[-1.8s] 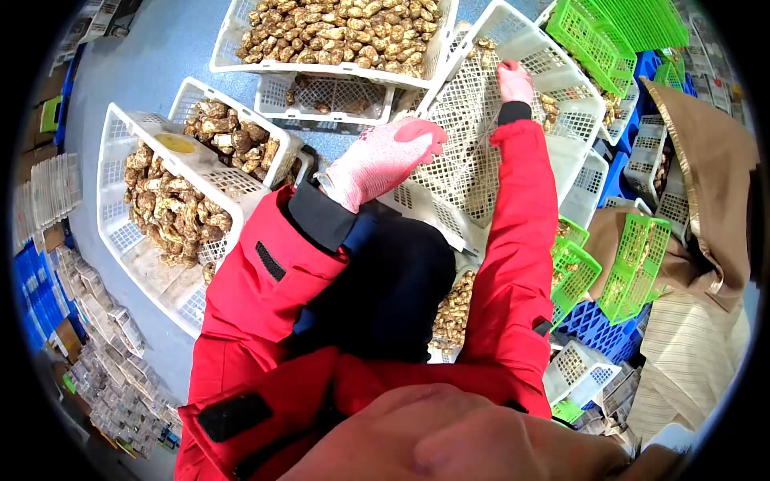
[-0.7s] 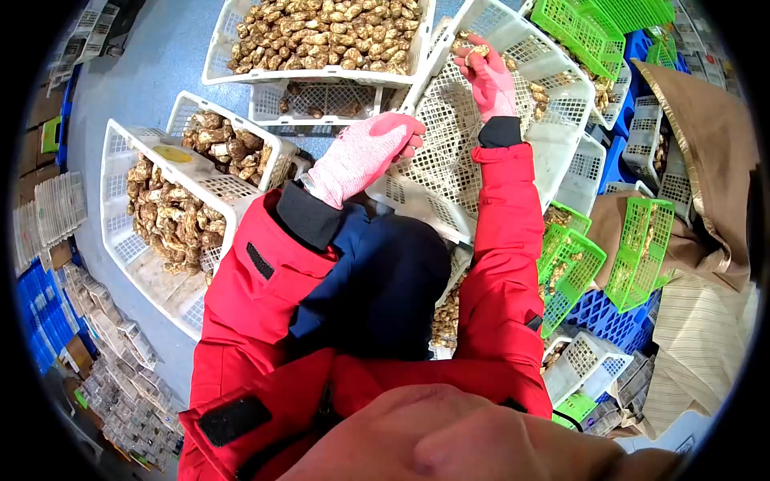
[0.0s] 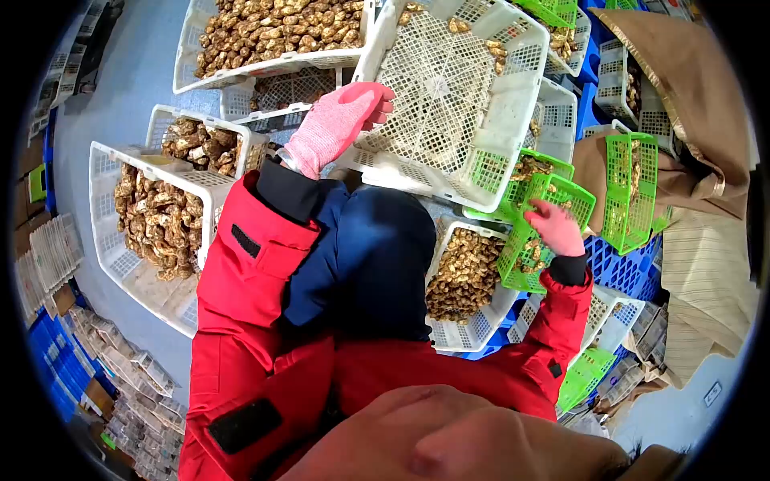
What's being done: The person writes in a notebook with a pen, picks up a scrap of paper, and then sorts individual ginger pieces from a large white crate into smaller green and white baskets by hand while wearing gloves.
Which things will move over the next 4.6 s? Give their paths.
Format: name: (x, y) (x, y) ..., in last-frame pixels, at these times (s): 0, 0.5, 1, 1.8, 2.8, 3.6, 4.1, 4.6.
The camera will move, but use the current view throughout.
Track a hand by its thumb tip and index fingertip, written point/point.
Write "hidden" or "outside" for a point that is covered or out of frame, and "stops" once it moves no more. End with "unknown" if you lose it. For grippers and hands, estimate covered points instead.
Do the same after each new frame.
ginger piece: (409, 14) (410, 10) (466, 35) hidden hidden hidden hidden hidden
left hand: (375, 91)/(391, 98) (362, 90)/(372, 96) (379, 84)/(393, 89) (374, 104)/(382, 109) (388, 109)/(396, 115) (365, 105)/(374, 108) (379, 101)/(387, 103) (388, 105)/(396, 113)
right hand: (528, 210)/(531, 199) (404, 22)/(407, 14) (476, 53)/(471, 35) (459, 30)/(463, 24) (471, 28)/(475, 13) (456, 23)/(465, 24) (465, 32)/(466, 24) (463, 28)/(463, 9)

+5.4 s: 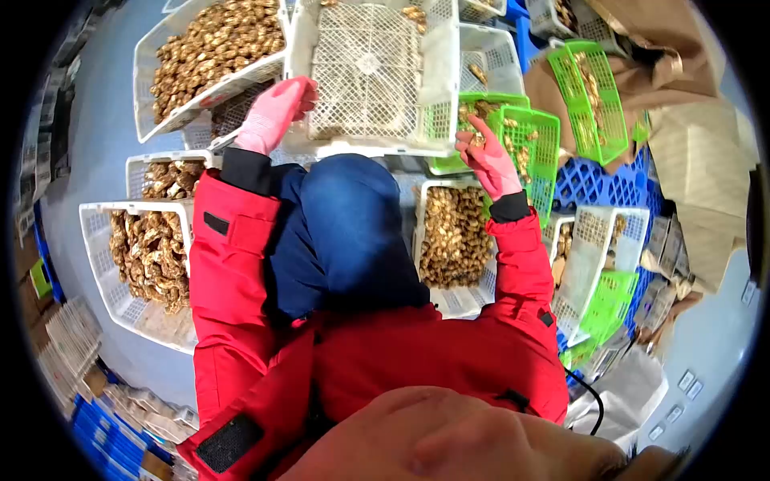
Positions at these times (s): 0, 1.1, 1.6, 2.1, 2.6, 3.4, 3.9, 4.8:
ginger piece: (474, 138) (479, 203) hidden hidden hidden hidden hidden hidden
ginger piece: hidden hidden hidden hidden (383, 25) (341, 41) hidden hidden
ginger piece: hidden hidden hidden hidden hidden outside (409, 12) (358, 9)
left hand: (300, 81)/(314, 86) (304, 87)/(316, 93) (307, 99)/(314, 101) (302, 96)/(308, 93) (305, 89)/(310, 89) (304, 94)/(311, 96) (304, 92)/(308, 91) (309, 94)/(314, 95)
right hand: (474, 142)/(471, 117) (475, 214)/(473, 188) (406, 28)/(420, 28) (408, 15)/(410, 17) (389, 15)/(390, 14) (333, 29)/(332, 13) (406, 13)/(413, 7) (361, 5)/outside

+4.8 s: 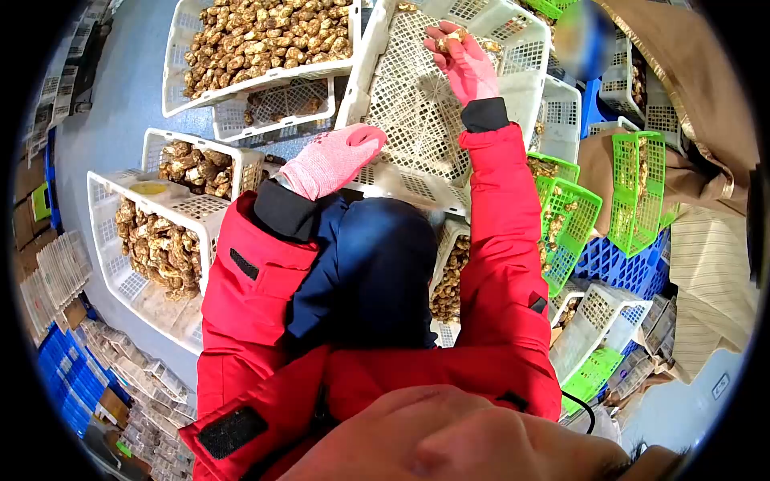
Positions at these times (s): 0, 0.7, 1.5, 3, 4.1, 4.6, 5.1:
white plastic crate: (436, 99) (436, 99) (436, 99) (436, 99) (462, 90) (111, 298) (204, 345)
ginger piece: (491, 46) (486, 40) (450, 23) hidden hidden hidden hidden
ginger piece: (408, 7) (408, 7) (408, 7) (441, 15) hidden hidden hidden
left hand: (376, 144)/(379, 140) (373, 141)/(375, 134) (380, 137)/(379, 132) (384, 162)/(384, 152) (313, 352)/(281, 295) (115, 422)/(103, 405) (244, 372)/(242, 372)
right hand: (458, 40)/(445, 26) (483, 42)/(488, 33) (461, 25)/(458, 8) (443, 19)/outside (517, 167)/(524, 165) unknown

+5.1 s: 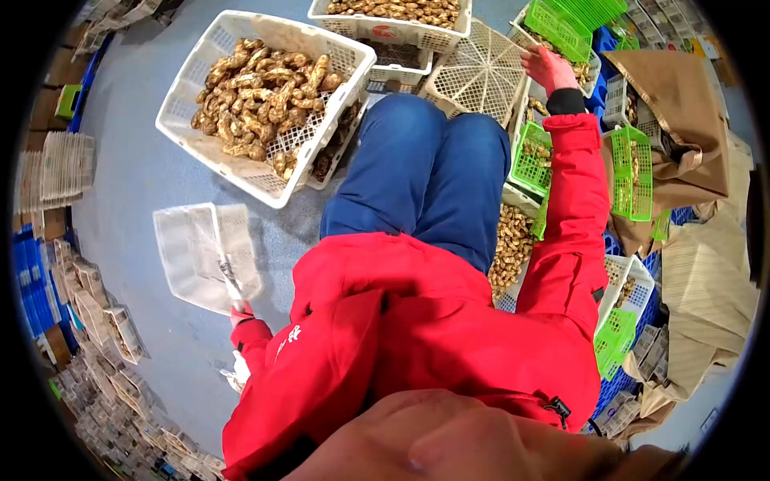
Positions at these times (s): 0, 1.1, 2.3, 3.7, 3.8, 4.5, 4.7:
white plastic crate: (208, 256) (232, 255) stops
white crate full of small ginger: (391, 12) (425, 16) (495, 67) (503, 76) stops
white crate with few ginger pieces: (395, 58) (395, 58) (395, 58) (392, 0) outside outside outside
left hand: (245, 300)/(240, 301) (308, 226)/(311, 232) (317, 226)/(319, 229) (335, 275)/(333, 268) (331, 273)/(329, 263) unknown
right hand: (541, 47)/(528, 47) (493, 18)/(495, 17) (514, 121)/(513, 124) (374, 38)/(374, 42) (368, 20)/(365, 19) outside outside

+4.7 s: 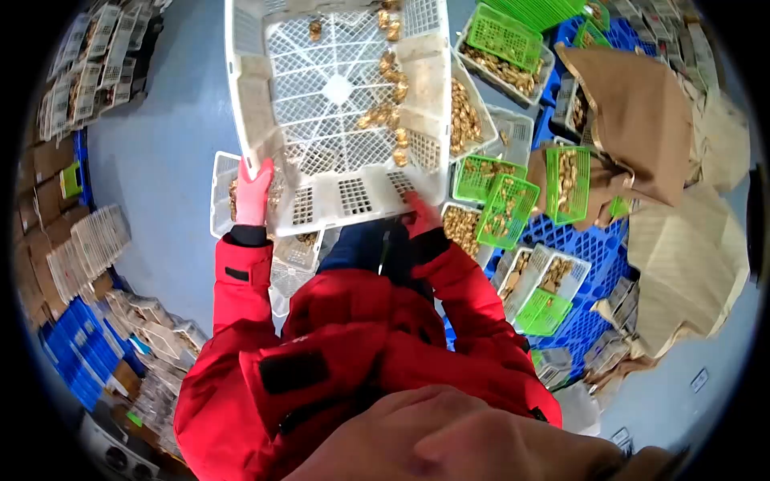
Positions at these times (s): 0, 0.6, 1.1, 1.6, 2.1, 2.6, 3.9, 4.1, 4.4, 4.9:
white crate with few ginger pieces: (339, 99) (410, 160) (493, 384) (501, 437) (508, 433) (552, 436) (615, 403) (636, 399) (652, 381) (651, 368)
left hand: (269, 166)/(262, 152) (251, 201)/(255, 168) outside/(441, 439) (518, 427)/(516, 417) (498, 349)/(487, 345) (600, 400)/(595, 395) (638, 404)/(633, 401) (641, 400)/(637, 398) (654, 386)/(650, 384) (655, 385)/(652, 383)
right hand: (410, 196)/(410, 194) (433, 316)/(444, 298) (440, 414)/(445, 405) (444, 455)/(445, 451) (474, 449)/(473, 447) (522, 454)/(519, 452) (604, 418)/(601, 418) (622, 413)/(619, 412) (637, 397)/(635, 396) (638, 382)/(637, 381)

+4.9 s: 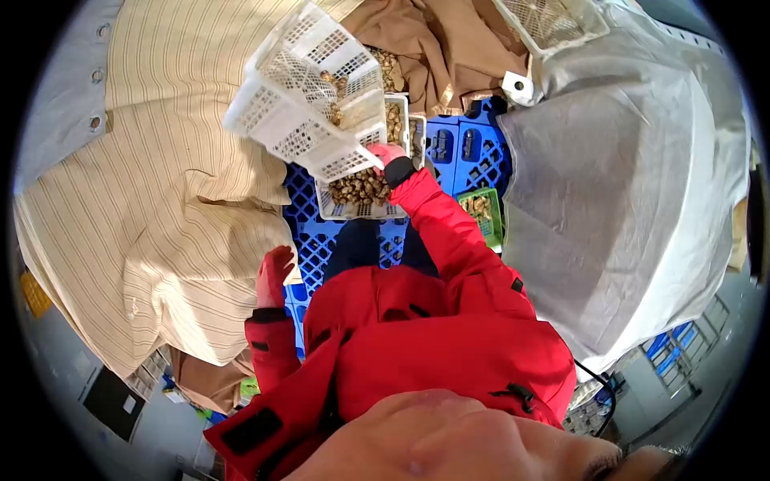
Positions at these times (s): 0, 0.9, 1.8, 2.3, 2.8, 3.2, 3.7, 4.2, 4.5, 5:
white crate with few ginger pieces: (310, 94) (392, 69) (344, 86) (317, 106) (315, 202) (308, 240) (310, 232) (311, 247) (305, 253) (298, 255)
brown cloth cover: (439, 51) (439, 51) (439, 51) (439, 51) (452, 47) (453, 42) (464, 19) (471, 3) outside (434, 43)
left hand: (266, 254)/(282, 246) (357, 251)/(365, 253) (360, 249)/(367, 248) (349, 204)/(344, 201) (355, 267)/(360, 259) (352, 291)/(358, 284) (352, 287)/(358, 277) (350, 297)/(355, 289) (345, 301)/(349, 291) (339, 303)/(343, 294)
right hand: (370, 149)/(368, 153) (415, 101)/(412, 105) (391, 110)/(386, 119) (378, 145)/(382, 147) (427, 92)/(440, 91) (435, 72)/(449, 71) outside outside outside (371, 82)/(365, 71)

